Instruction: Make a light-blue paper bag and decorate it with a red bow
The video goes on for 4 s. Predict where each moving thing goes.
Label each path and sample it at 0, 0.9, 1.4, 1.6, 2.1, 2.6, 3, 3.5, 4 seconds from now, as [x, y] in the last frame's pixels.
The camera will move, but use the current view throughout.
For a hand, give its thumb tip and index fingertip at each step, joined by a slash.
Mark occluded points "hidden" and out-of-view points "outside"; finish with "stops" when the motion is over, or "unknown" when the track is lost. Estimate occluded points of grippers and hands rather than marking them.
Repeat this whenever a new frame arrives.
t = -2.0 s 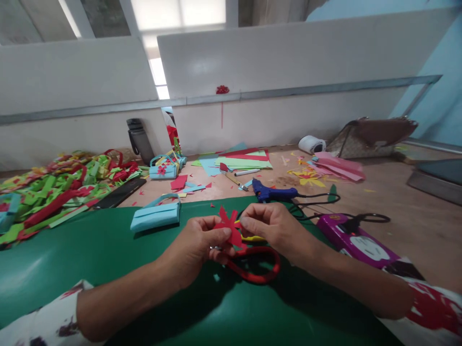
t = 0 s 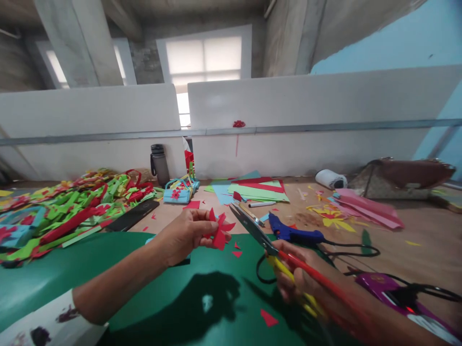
red paper bow cutout: [220, 230] [221, 237] [221, 239] [221, 240] [222, 239] [235, 250] [231, 275] [232, 263] [223, 248]
scissors with yellow and orange handles: [276, 256] [274, 270] [275, 272] [275, 273] [278, 274] [246, 281] [218, 251] [209, 232] [209, 232]
left hand: [226, 225]/[220, 225] [225, 235]/[223, 236] [224, 237]/[224, 238] [223, 237]/[225, 237] [224, 236]/[222, 237] [237, 249]/[228, 255] [228, 272]/[231, 276] [228, 268]/[231, 268] [221, 248]/[219, 246]
right hand: [285, 268]/[269, 259] [271, 290]/[272, 283] [277, 298]/[268, 282] [276, 295]/[267, 281] [272, 300]/[272, 281] [247, 278]/[243, 266] [238, 243]/[235, 250] [252, 271]/[242, 264] [261, 265]/[249, 251]

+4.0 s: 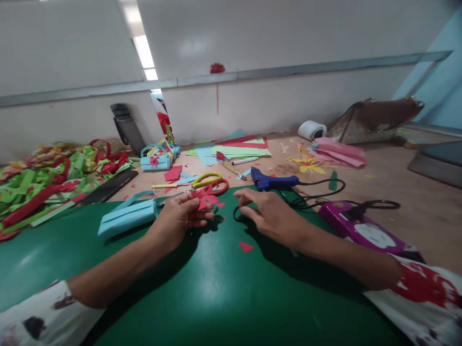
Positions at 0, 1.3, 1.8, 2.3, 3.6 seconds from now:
red paper bow cutout: [206, 200] [215, 226] stops
blue hot glue gun: [266, 181] [263, 181] [274, 165] [256, 181] [265, 205]
left hand: [203, 200]/[201, 198] [194, 216]/[197, 223] [207, 234]/[212, 237] [200, 238]/[205, 240] [214, 250]/[216, 230]
right hand: [242, 208]/[231, 199] [280, 184]/[271, 180] [267, 172]/[266, 165] [256, 206]/[267, 221] [260, 225]/[263, 227]

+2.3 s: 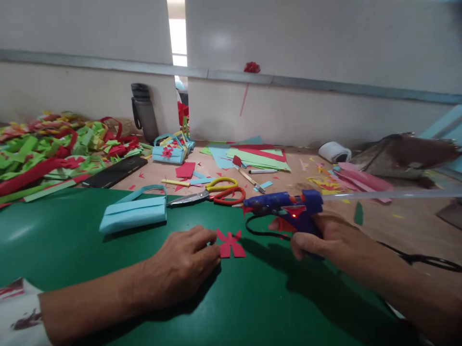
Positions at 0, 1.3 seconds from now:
blue hot glue gun: [290, 206] [294, 232]
left hand: [215, 259]/[218, 260] [232, 277]/[234, 252]
right hand: [287, 235]/[299, 257] [290, 259]/[292, 261]

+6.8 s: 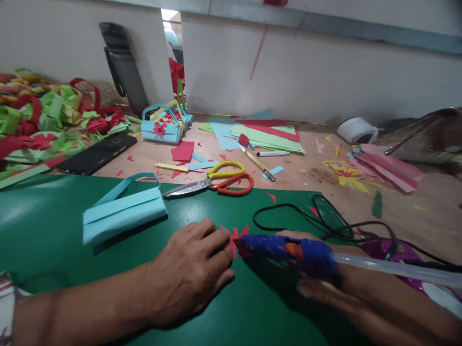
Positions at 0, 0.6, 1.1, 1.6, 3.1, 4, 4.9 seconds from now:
blue hot glue gun: hidden hidden [433, 199] [317, 196] [309, 188] stops
left hand: [232, 273]/[234, 258] [233, 273]/[233, 260] [232, 270]/[236, 267] [231, 269]/[236, 266] [225, 256]/[232, 257] [227, 254]/[229, 256] [229, 256]/[229, 256]

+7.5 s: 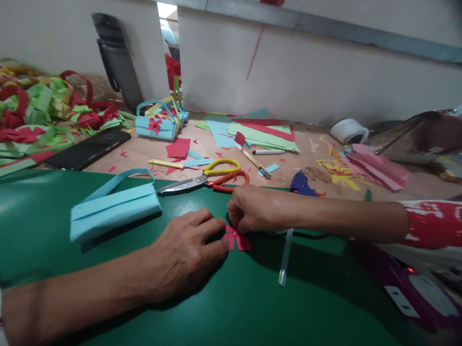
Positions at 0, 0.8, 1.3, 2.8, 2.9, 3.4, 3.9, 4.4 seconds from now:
left hand: [223, 251]/[226, 250] [231, 259]/[234, 246] [237, 246]/[234, 247] [227, 242]/[231, 243] [226, 235]/[232, 238] [225, 233]/[228, 241] [225, 237]/[224, 245] [226, 240]/[224, 245]
right hand: [245, 231]/[238, 235] [246, 232]/[239, 235] [245, 233]/[239, 235] [245, 231]/[236, 230] [246, 230]/[236, 229] [245, 230]/[234, 225] [243, 230]/[236, 227] [252, 229]/[260, 232]

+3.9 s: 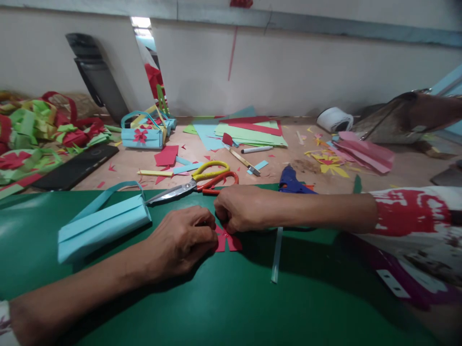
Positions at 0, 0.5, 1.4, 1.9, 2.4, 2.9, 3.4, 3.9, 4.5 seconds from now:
left hand: [214, 240]/[216, 248] [216, 243]/[215, 248] [218, 248]/[215, 249] [224, 260]/[221, 252] [223, 257]/[219, 251] [222, 256]/[220, 252] [222, 254]/[221, 250] [219, 253]/[222, 251] [224, 253]/[222, 250]
right hand: [232, 231]/[226, 228] [241, 229]/[249, 231] [246, 235]/[248, 241] [241, 235]/[246, 242] [239, 230]/[241, 235] [238, 231]/[232, 236] [237, 230]/[233, 237] [238, 229]/[236, 237] [242, 227]/[237, 232]

